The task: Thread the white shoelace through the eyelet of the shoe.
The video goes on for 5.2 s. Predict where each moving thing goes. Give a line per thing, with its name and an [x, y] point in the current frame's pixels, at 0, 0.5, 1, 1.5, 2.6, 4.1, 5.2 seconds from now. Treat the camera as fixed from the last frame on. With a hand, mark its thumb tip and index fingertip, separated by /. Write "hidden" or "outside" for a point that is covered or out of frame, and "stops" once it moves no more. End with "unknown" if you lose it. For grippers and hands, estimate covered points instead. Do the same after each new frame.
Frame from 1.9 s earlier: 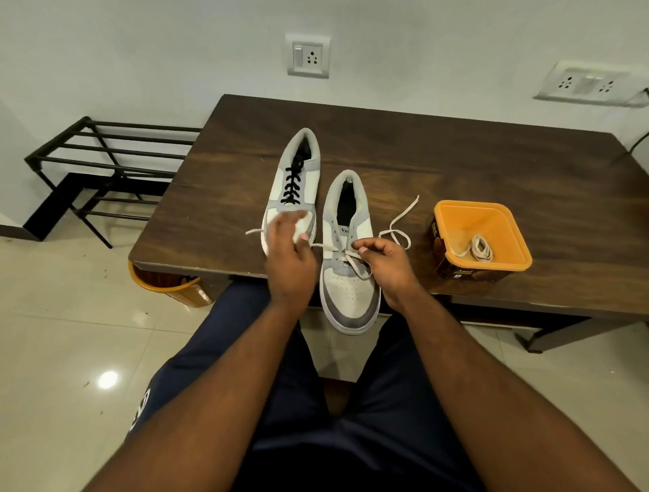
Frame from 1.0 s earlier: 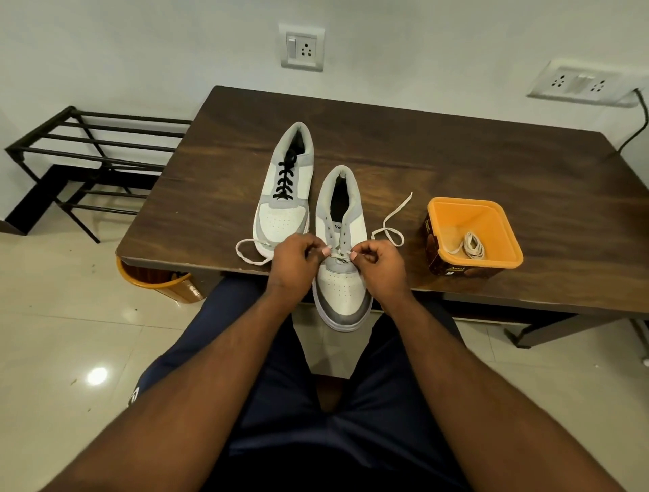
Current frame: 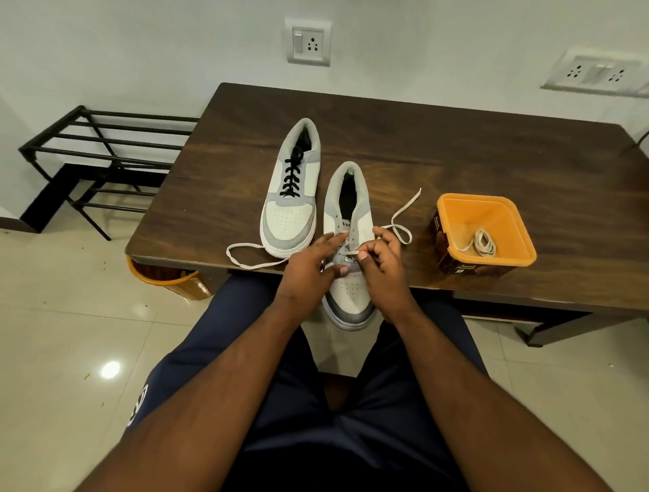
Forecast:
left hand: [345, 269]/[345, 232] [344, 270]/[344, 231] [336, 257]/[324, 232] [305, 239]/[309, 238] [345, 214]/[360, 209] [343, 243]/[346, 241] [344, 230]/[352, 235]
right hand: [361, 253]/[357, 258] [348, 251]/[347, 252] [370, 252]/[362, 236] [362, 255]/[360, 248] [361, 254]/[353, 252] [370, 242]/[369, 233] [353, 227]/[363, 234]

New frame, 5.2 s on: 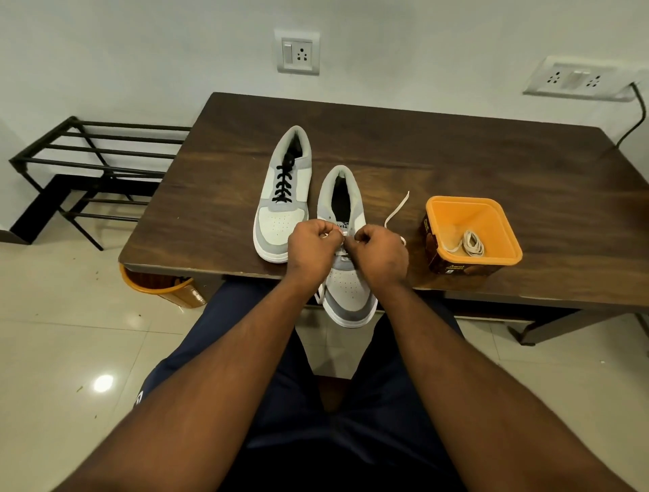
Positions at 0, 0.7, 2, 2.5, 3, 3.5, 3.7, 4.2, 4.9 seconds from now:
long white shoelace: [344, 243] [349, 255] [359, 236] [349, 249] [356, 237] [355, 241] [356, 251] [349, 265] [340, 266]
left hand: [335, 233]/[344, 238] [343, 244]/[349, 252] [353, 262]/[337, 238] [350, 265]/[335, 241] [350, 265]/[335, 242] [352, 259]/[334, 233] [341, 265]/[319, 239] [326, 279]/[331, 275] [336, 290]/[339, 289]
right hand: [344, 231]/[354, 237] [359, 248]/[355, 247] [434, 138]/[427, 140] [357, 240]/[351, 239] [396, 172]/[383, 168] [375, 211]/[367, 186] [368, 261]/[369, 252] [353, 286]/[351, 279] [341, 292]/[336, 268]

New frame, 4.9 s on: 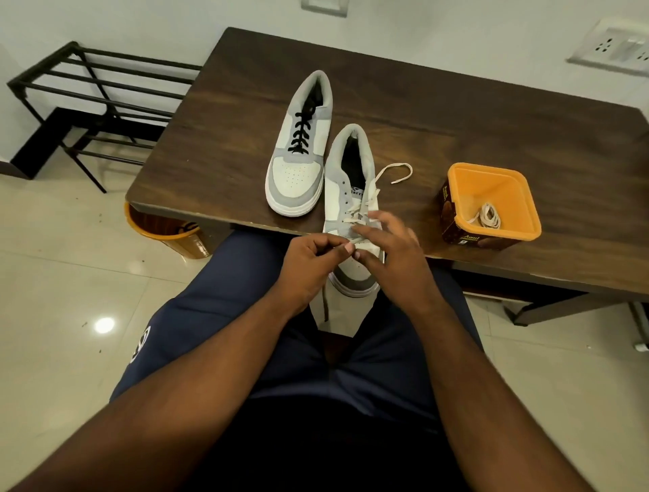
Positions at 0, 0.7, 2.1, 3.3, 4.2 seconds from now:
long white shoelace: [356, 223] [356, 224] [351, 211] [345, 201] [350, 210]
left hand: [349, 247]/[353, 247] [329, 234]/[328, 234] [335, 212]/[334, 195] [301, 186]/[288, 168] [314, 198]/[318, 195]
right hand: [354, 250]/[351, 225] [376, 224]/[374, 220] [357, 190]/[354, 192] [345, 218]/[352, 194] [338, 224]/[355, 202]

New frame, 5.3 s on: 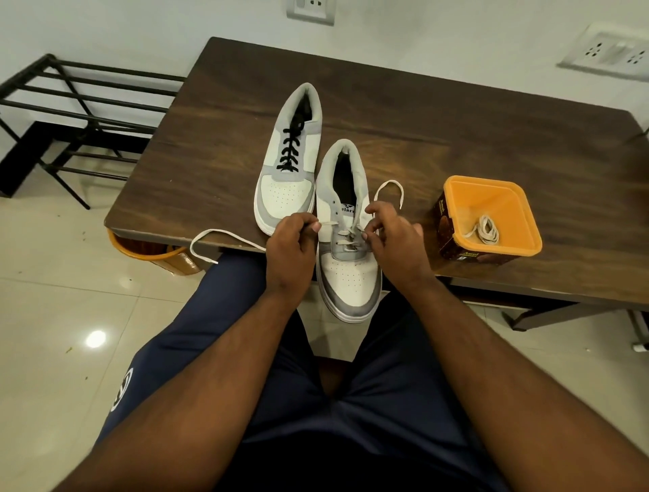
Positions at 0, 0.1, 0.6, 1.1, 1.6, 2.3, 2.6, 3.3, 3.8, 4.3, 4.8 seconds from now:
long white shoelace: [347, 232] [347, 233] [350, 230] [345, 227] [345, 234] [353, 225] [352, 221] [355, 224] [358, 225] [368, 208] [357, 218]
left hand: [311, 223]/[312, 223] [308, 223]/[310, 224] [315, 209]/[310, 204] [312, 183]/[317, 171] [333, 229]/[338, 224] [346, 217]/[349, 219] [342, 206]/[345, 207] [352, 206]/[354, 209] [354, 207]/[359, 211] [357, 218]/[350, 207] [353, 224]/[346, 209]
right hand: [367, 233]/[364, 215] [377, 226]/[368, 221] [379, 226]/[376, 216] [353, 239]/[347, 239] [350, 229]/[350, 227] [360, 216]/[365, 210] [369, 204]/[368, 196] [362, 215]/[356, 216] [366, 219]/[359, 216] [445, 140]/[438, 141] [366, 212]/[357, 208]

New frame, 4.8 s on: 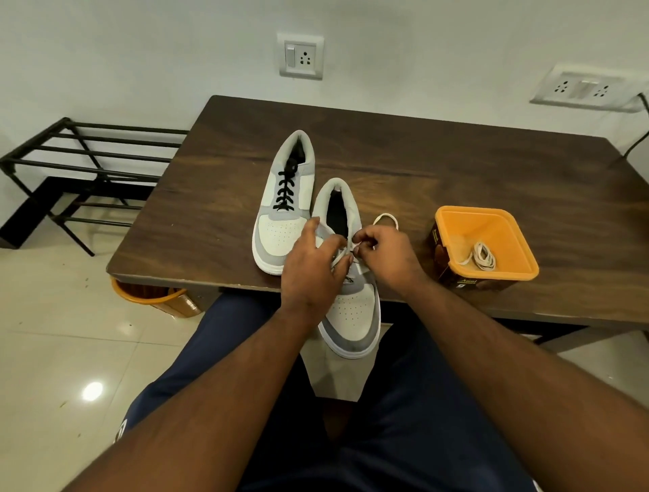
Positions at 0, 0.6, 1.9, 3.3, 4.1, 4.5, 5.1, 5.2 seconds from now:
long white shoelace: [352, 252] [351, 248] [354, 267] [348, 281] [351, 258] [345, 258] [341, 262] [341, 262]
left hand: [348, 257]/[341, 244] [347, 257]/[339, 245] [342, 288]/[337, 274] [330, 287]/[337, 289] [324, 249]/[334, 215] [331, 263]/[331, 239] [325, 260]/[319, 243] [325, 259]/[320, 243]
right hand: [360, 245]/[352, 242] [366, 223]/[363, 221] [364, 296]/[367, 279] [333, 306]/[328, 260] [370, 247]/[362, 246] [350, 238]/[344, 242] [337, 241]/[330, 244] [335, 243]/[331, 248]

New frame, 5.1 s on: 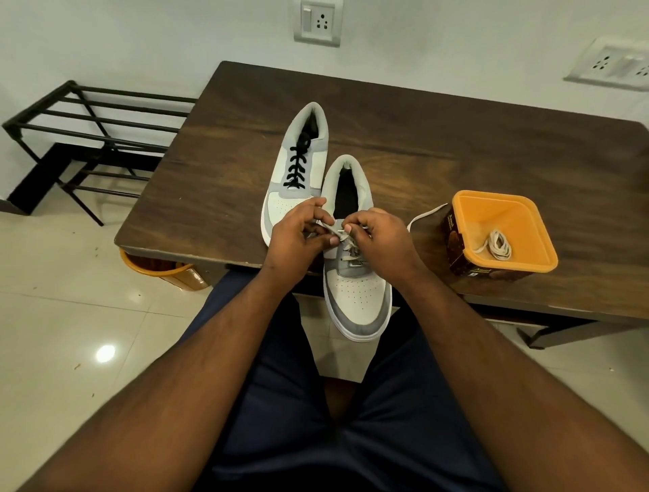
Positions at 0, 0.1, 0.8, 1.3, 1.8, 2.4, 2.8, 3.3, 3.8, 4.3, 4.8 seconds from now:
left hand: [336, 241]/[330, 224] [335, 241]/[330, 224] [337, 241]/[334, 226] [337, 237]/[327, 226] [253, 234]/[254, 232] [299, 222]/[302, 225] [344, 234]/[342, 234] [317, 236]/[315, 242] [354, 200]/[357, 215] [285, 202]/[286, 210] [340, 259]/[350, 258]
right hand: [348, 223]/[341, 225] [347, 224]/[342, 230] [346, 215]/[349, 225] [345, 218]/[344, 231] [363, 227]/[352, 216] [366, 229]/[360, 216] [368, 229]/[361, 219] [363, 230]/[358, 215] [313, 285]/[311, 277] [348, 267]/[340, 262] [348, 266]/[347, 262]

